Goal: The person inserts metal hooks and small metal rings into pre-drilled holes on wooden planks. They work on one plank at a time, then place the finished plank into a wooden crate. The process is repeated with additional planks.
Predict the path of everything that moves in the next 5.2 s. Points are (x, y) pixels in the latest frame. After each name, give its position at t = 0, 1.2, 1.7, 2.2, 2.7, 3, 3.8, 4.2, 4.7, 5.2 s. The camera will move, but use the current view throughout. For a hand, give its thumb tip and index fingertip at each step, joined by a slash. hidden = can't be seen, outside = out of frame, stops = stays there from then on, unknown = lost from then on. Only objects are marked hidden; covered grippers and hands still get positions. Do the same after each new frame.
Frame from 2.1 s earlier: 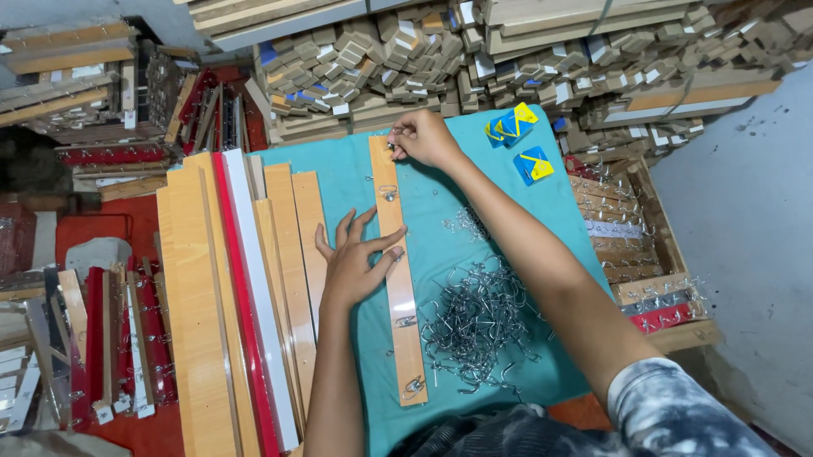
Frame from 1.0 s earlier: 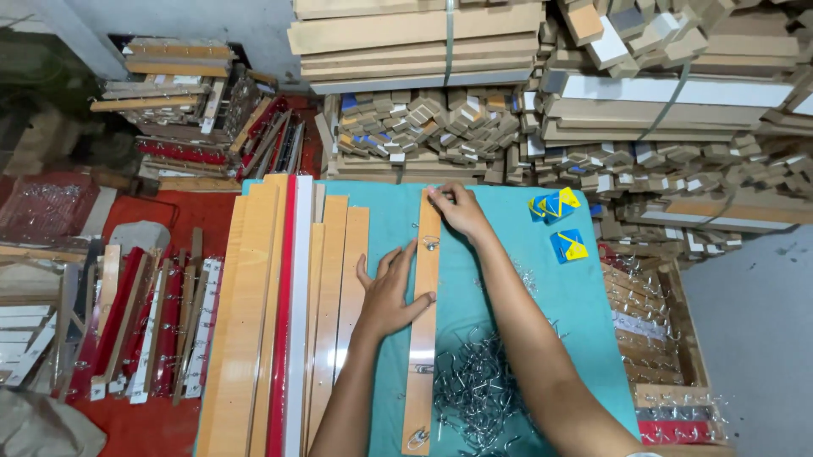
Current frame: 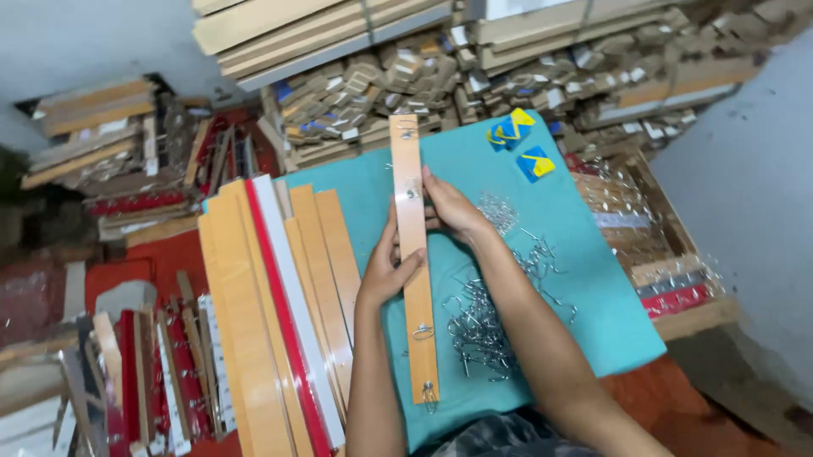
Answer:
wooden plank with metal hooks: (414, 260) (669, 249) (632, 263) (637, 265) (639, 264) (656, 269) stops
metal hook: hidden hidden hidden hidden hidden hidden (552, 272) (708, 180) hidden hidden
left hand: (421, 250)/(393, 203) (661, 246)/(632, 244) (644, 246)/(621, 248) (645, 255)/(618, 262) (652, 249)/(640, 245) (657, 249)/(656, 229) (527, 302)/(522, 274) (519, 300)/(514, 276) (515, 301)/(517, 275) (481, 304)/(479, 277)
right hand: (420, 166)/(407, 177) (774, 240)/(725, 251) (670, 277)/(675, 267) (675, 272)/(674, 260) (674, 273)/(676, 255) (688, 256)/(696, 235) (560, 284)/(563, 283) (663, 182)/(672, 176) (443, 358)/(422, 343) (508, 287)/(502, 274)

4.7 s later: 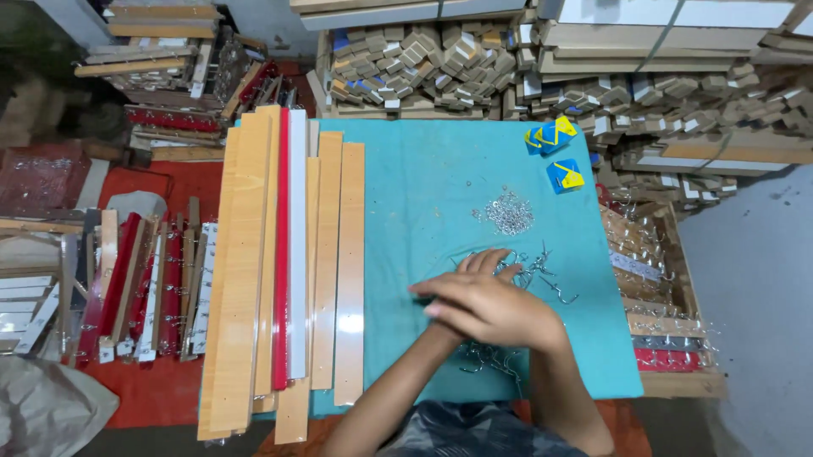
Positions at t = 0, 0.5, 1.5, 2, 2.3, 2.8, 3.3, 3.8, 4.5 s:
plain drilled wooden plank: (351, 270) (351, 270) (378, 267) (420, 244) (431, 225) (437, 214) (454, 148) (419, 234) (424, 252)
left hand: (513, 291)/(523, 268) (479, 286)/(485, 261) (394, 281)/(381, 241) (426, 265)/(397, 217) (432, 259)/(411, 211) (443, 249)/(423, 202) (433, 214)/(418, 185) (372, 198)/(386, 174) (433, 236)/(420, 199)
right hand: (431, 307)/(414, 291) (510, 277)/(508, 263) (447, 248)/(446, 241) (438, 174)/(429, 174) (450, 167)/(446, 159) (461, 154)/(447, 140) (479, 129)/(482, 106) (430, 256)/(411, 270) (477, 232)/(470, 219)

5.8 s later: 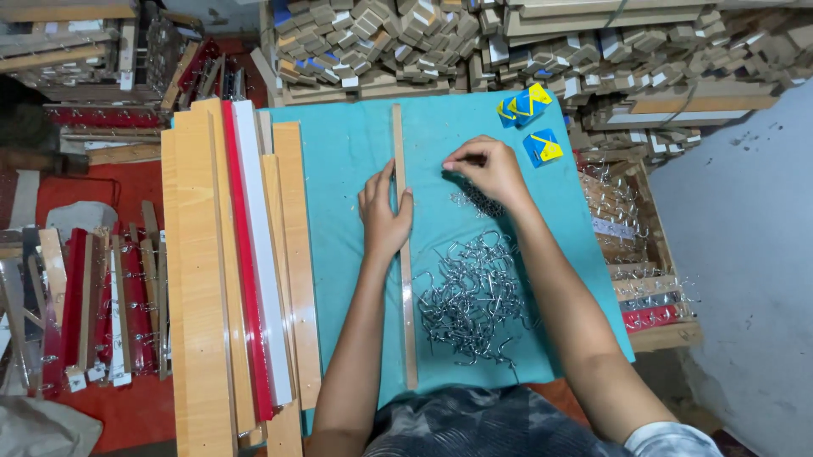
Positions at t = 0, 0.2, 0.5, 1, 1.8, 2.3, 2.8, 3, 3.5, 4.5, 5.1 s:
small metal screw ring: (445, 170) (425, 145) (401, 139) (400, 143) (400, 142) (398, 139) (397, 143) (396, 141) (396, 143) (409, 141) (404, 149)
left hand: (406, 191)/(390, 159) (406, 192)/(390, 160) (406, 192)/(390, 160) (407, 193)/(390, 161) (403, 192)/(389, 160) (404, 192)/(389, 160) (403, 191)/(389, 160) (402, 190)/(389, 159) (405, 196)/(392, 164) (378, 178)/(371, 156) (387, 153)/(372, 127)
right hand: (445, 167)/(445, 157) (424, 142)/(424, 132) (402, 137)/(402, 128) (406, 145)/(404, 138) (405, 139)/(404, 137) (400, 141)/(401, 138) (403, 141)/(402, 140) (402, 142)/(402, 140) (395, 145)/(399, 147) (412, 146)/(407, 136) (407, 155)/(403, 143)

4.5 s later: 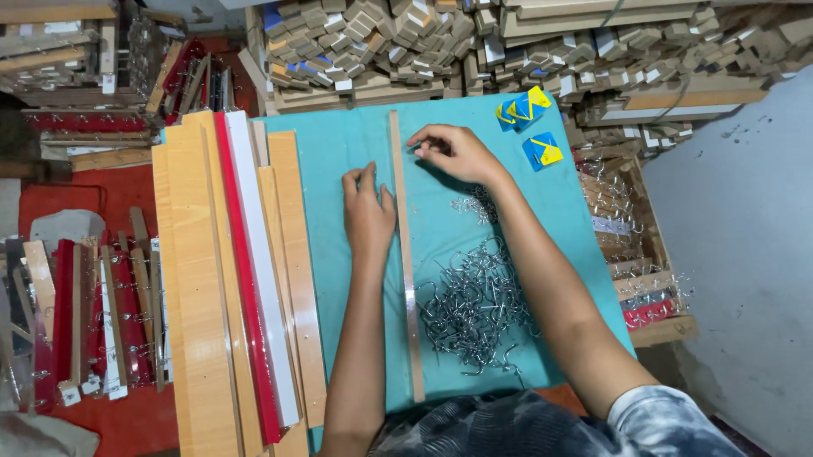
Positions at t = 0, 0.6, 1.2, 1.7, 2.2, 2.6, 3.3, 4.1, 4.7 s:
left hand: (379, 188)/(372, 166) (389, 163)/(374, 138) (401, 167)/(369, 128) (407, 172)/(390, 140) (408, 174)/(390, 141) (407, 175)/(389, 141) (409, 176)/(386, 145) (410, 178)/(393, 149) (411, 178)/(394, 149)
right hand: (414, 155)/(408, 146) (409, 166)/(404, 153) (404, 149)/(401, 146) (400, 152)/(400, 148) (401, 148)/(405, 147) (398, 149)/(404, 149) (400, 164)/(391, 135) (397, 162)/(397, 147) (395, 155)/(404, 154)

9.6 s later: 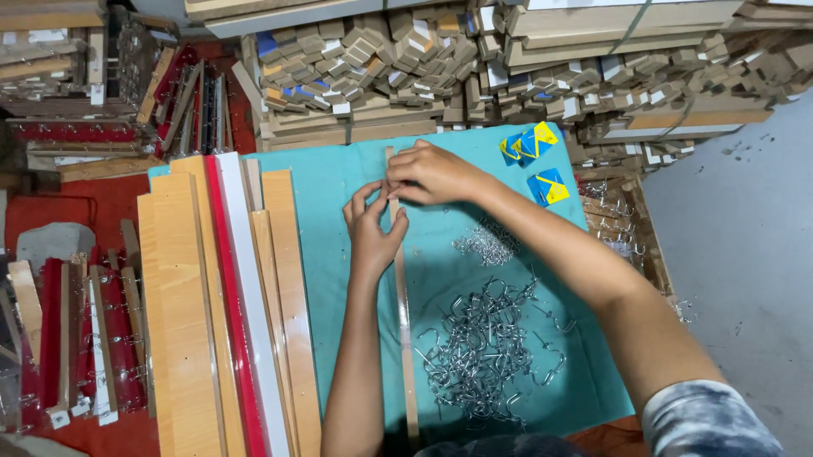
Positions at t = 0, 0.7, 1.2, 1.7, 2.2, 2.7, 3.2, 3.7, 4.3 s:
plain drilled wooden plank: (403, 294) (404, 296) (405, 289) (407, 290) (387, 256) (394, 257) (405, 271) stops
small metal screw ring: (391, 190) (393, 193) (397, 190) (400, 190) (386, 165) stops
small metal screw ring: hidden hidden hidden hidden hidden (507, 212) (503, 222) (417, 349) (412, 344)
left hand: (404, 214)/(390, 184) (405, 212)/(389, 183) (407, 211)/(392, 185) (406, 216)/(392, 183) (385, 175)/(377, 155) (396, 210)/(379, 183) (428, 352)/(403, 306) (445, 386)/(401, 333) (427, 384)/(403, 335)
right hand: (388, 197)/(395, 193) (392, 195)/(398, 192) (396, 197)/(394, 193) (396, 187)/(408, 189) (487, 229)/(483, 223) (506, 218)/(504, 212) (505, 228)/(505, 223) (420, 350)/(417, 346) (414, 350)/(417, 349)

